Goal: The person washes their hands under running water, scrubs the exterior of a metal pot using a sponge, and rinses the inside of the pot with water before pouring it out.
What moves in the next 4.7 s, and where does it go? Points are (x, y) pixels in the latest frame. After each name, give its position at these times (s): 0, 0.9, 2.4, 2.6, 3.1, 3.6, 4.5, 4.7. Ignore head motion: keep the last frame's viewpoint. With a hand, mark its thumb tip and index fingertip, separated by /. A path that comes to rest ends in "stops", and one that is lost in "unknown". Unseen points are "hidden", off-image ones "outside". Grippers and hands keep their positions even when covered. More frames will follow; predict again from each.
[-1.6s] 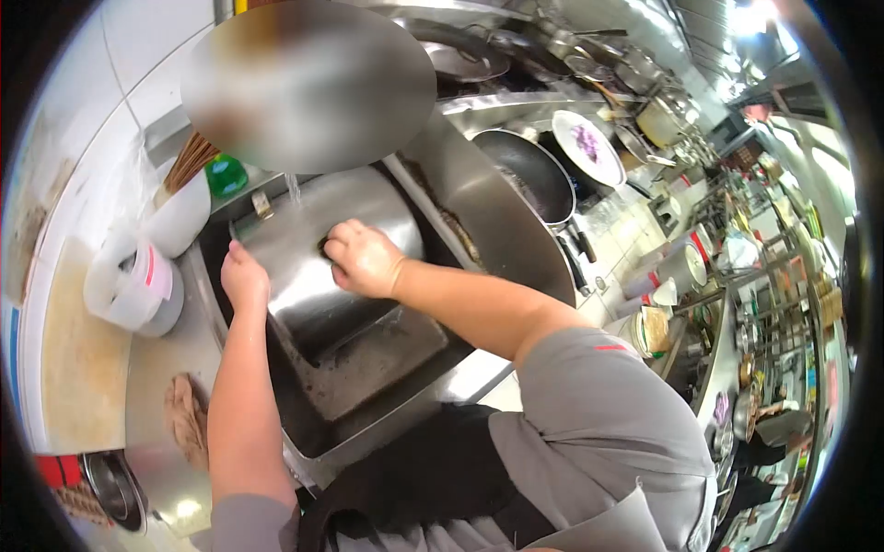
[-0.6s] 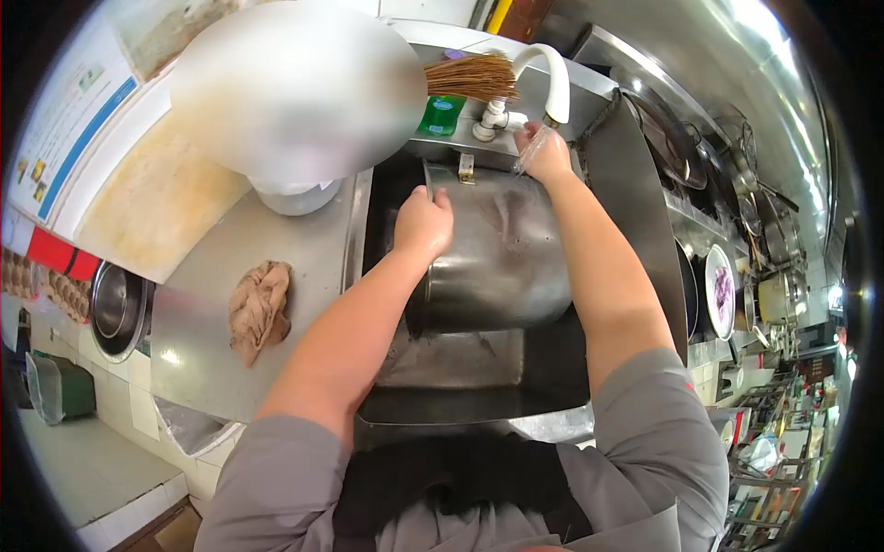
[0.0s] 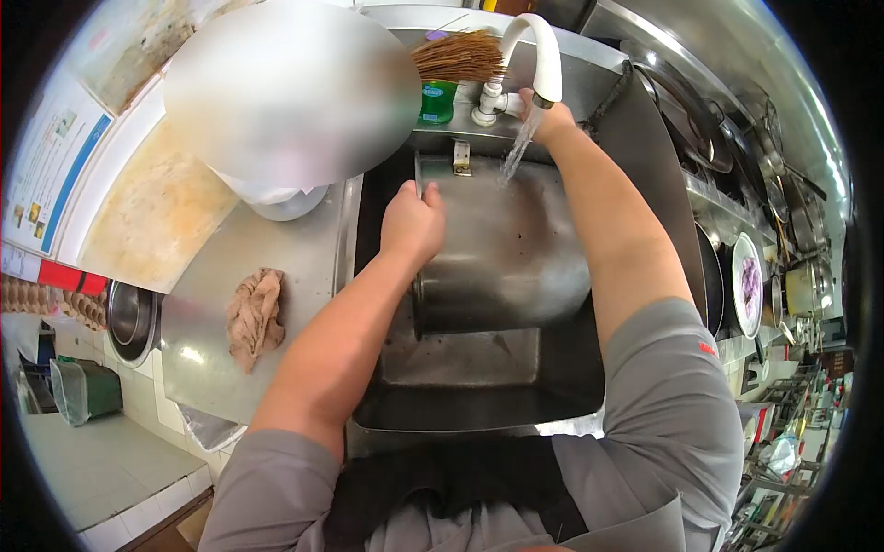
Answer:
large steel stockpot: (500, 246) (506, 271) (513, 263) (509, 266) (497, 253) (502, 265) stops
left hand: (433, 184)/(421, 204) (459, 191)/(435, 167) (427, 162)/(422, 175) (445, 226)/(432, 192) (426, 161)/(422, 147) (506, 205)/(488, 173) (561, 246)/(542, 199) (583, 301)/(563, 279)
right hand: (530, 115)/(529, 113) (510, 136)/(485, 147) (486, 149)/(468, 155) (494, 144)/(475, 147) (495, 147)/(474, 150) (470, 157)/(453, 167) (552, 147)/(522, 133) (550, 150)/(523, 132)

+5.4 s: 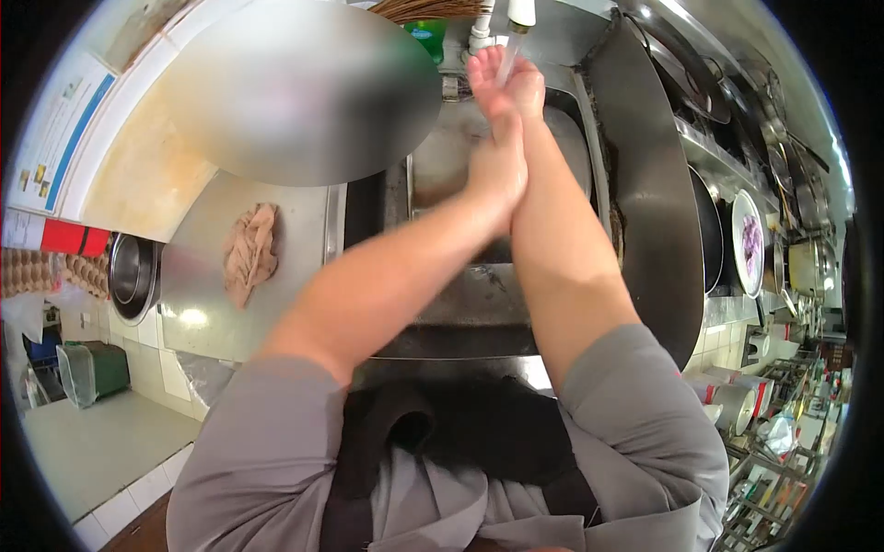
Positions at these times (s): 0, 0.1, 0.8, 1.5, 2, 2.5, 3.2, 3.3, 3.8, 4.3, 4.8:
large steel stockpot: (483, 172) (483, 172) (490, 194) (477, 194) (483, 184) (495, 190) (484, 192) (483, 195) (495, 190) (458, 197) (445, 197)
left hand: (504, 116)/(522, 142) (473, 59)/(492, 77) (431, 202)/(430, 221) (406, 182)/(401, 202) (421, 92)/(408, 110) (417, 76)/(414, 100) (419, 94)/(416, 112) (423, 96)/(427, 111) (377, 193)/(383, 195) (323, 208)/(336, 207) (327, 252)/(320, 239)
right hand: (517, 54)/(493, 45) (505, 58)/(479, 48) (500, 80)/(480, 88) (487, 57)/(460, 57) (502, 57)/(474, 51) (451, 123)/(441, 109) (502, 78)/(490, 80) (497, 76)/(483, 78) (456, 92)/(470, 122) (423, 159)/(446, 150) (549, 127)/(566, 150)

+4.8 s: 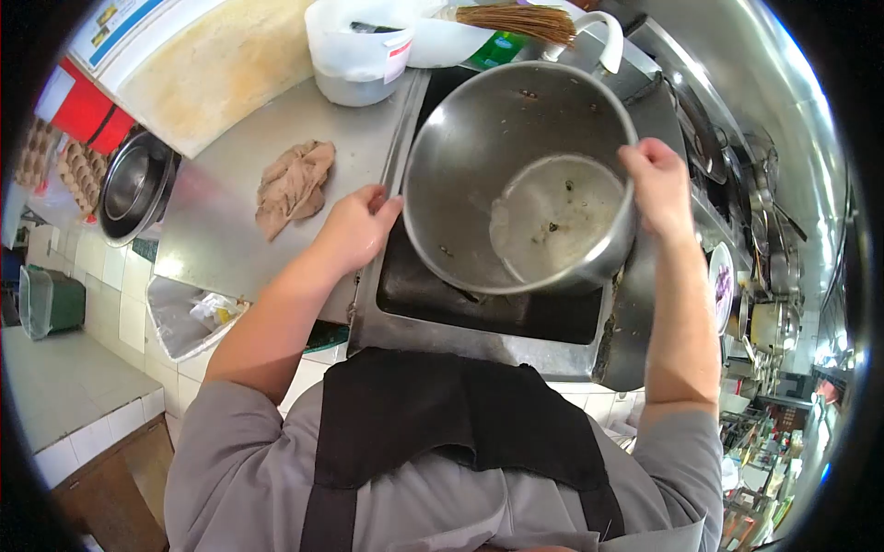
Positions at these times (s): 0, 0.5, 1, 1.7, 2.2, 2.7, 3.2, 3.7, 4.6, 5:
large steel stockpot: (522, 179) (549, 218) (513, 199) (500, 206) (489, 209) (495, 220) (498, 198) (500, 194) (502, 221) (507, 216)
left hand: (396, 200)/(380, 190) (387, 193)/(390, 198) (416, 139)/(410, 142) (463, 135)/(447, 129) (487, 111)/(469, 113) (474, 139)/(475, 132) (449, 148)/(431, 142) (466, 120)/(465, 109) (458, 151)/(458, 134) (464, 131)/(457, 131)
right hand: (622, 149)/(629, 168) (709, 185)/(702, 196) (624, 238)/(622, 250) (583, 174)/(576, 169) (557, 144)/(549, 148) (535, 130)/(525, 132) (513, 120)/(502, 122) (540, 119)/(525, 113) (550, 141)/(541, 140) (531, 118)/(517, 119)

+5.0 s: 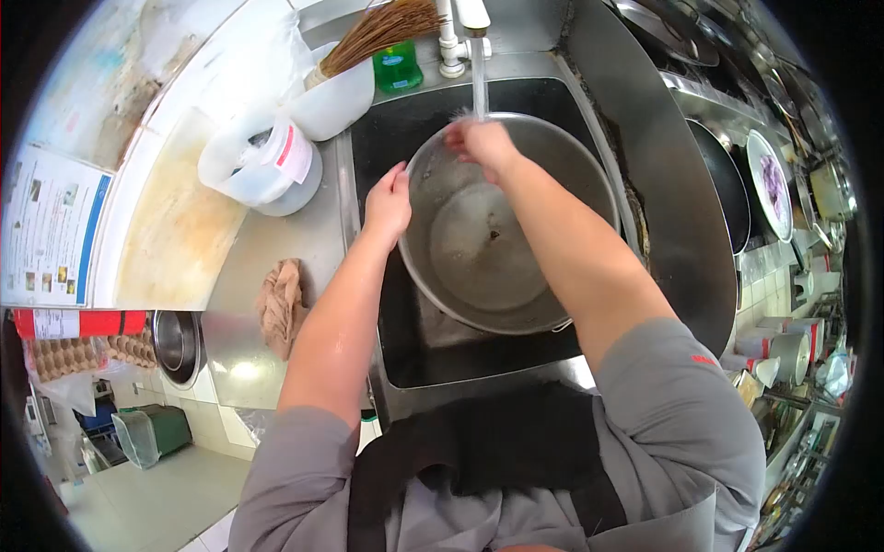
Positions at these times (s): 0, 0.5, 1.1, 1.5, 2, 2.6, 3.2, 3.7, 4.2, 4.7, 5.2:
large steel stockpot: (504, 225) (503, 217) (494, 220) (493, 223) (502, 231) (513, 219) (511, 219) (504, 214) (526, 244) (568, 394) (478, 361)
left hand: (401, 178)/(401, 176) (416, 166)/(420, 162) (402, 172)/(392, 157) (396, 229)/(379, 214) (400, 243)/(413, 257) (468, 96)/(479, 99) (485, 98)/(489, 104) (416, 150)/(401, 149) (387, 114)/(370, 128) outside/(266, 29) (814, 243)/(794, 199)
right hand: (463, 120)/(452, 128) (464, 113)/(457, 117) (472, 119)/(463, 127) (479, 116)/(461, 122) (592, 172)/(601, 154) (604, 239)/(600, 236) (607, 253)/(611, 241) (584, 264)/(582, 271) (650, 292)/(640, 290) (657, 361)/(640, 347) (470, 333)/(452, 328)

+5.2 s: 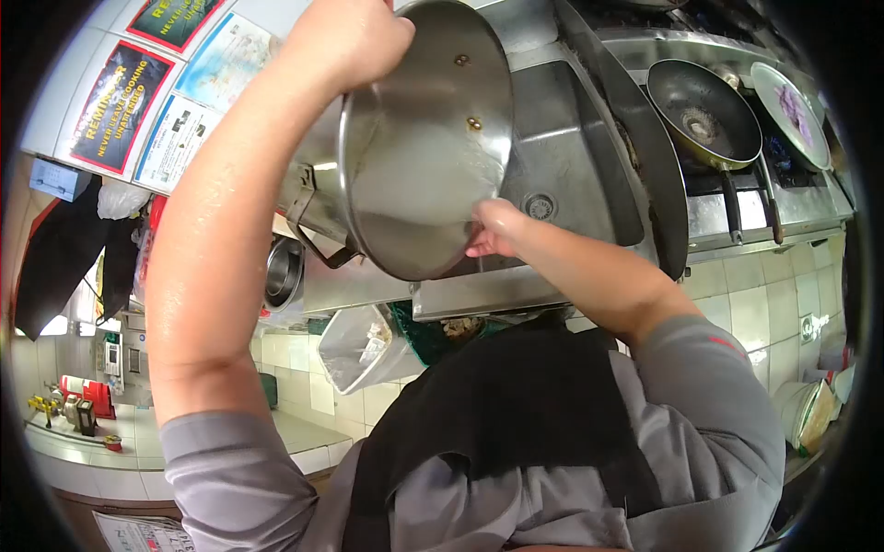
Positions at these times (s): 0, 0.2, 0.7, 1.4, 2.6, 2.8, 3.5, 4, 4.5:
large steel stockpot: (407, 152) (369, 129) (376, 78) (493, 135) (534, 162) (528, 159) (505, 140) (400, 107) (405, 103)
left hand: (392, 24)/(374, 30) (428, 32)/(412, 26) (502, 75)/(489, 68) (398, 75)/(387, 87) (459, 131)/(454, 143) (448, 112)/(445, 124) (447, 14)/(421, 29) (544, 31)/(511, 30) (571, 53)/(550, 54)
right hand: (468, 212)/(461, 216) (448, 186)/(441, 189) (446, 160)/(439, 165) (598, 170)/(594, 166) (588, 177)/(587, 187) (599, 180)/(594, 191) (564, 212)/(556, 214) (488, 181)/(482, 182) (461, 179)/(453, 181)

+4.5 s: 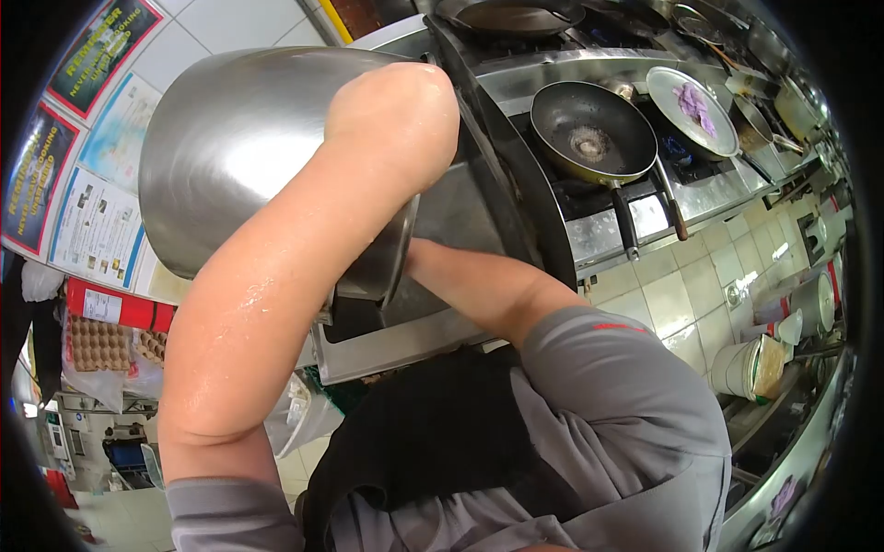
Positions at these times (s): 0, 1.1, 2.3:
large steel stockpot: (283, 172) (421, 192) (424, 206)
left hand: (430, 116)/(409, 119) (308, 191)/(301, 203) (259, 474)/(266, 481)
right hand: (343, 244)/(337, 246) (496, 207)/(499, 199) (379, 100)/(382, 92)

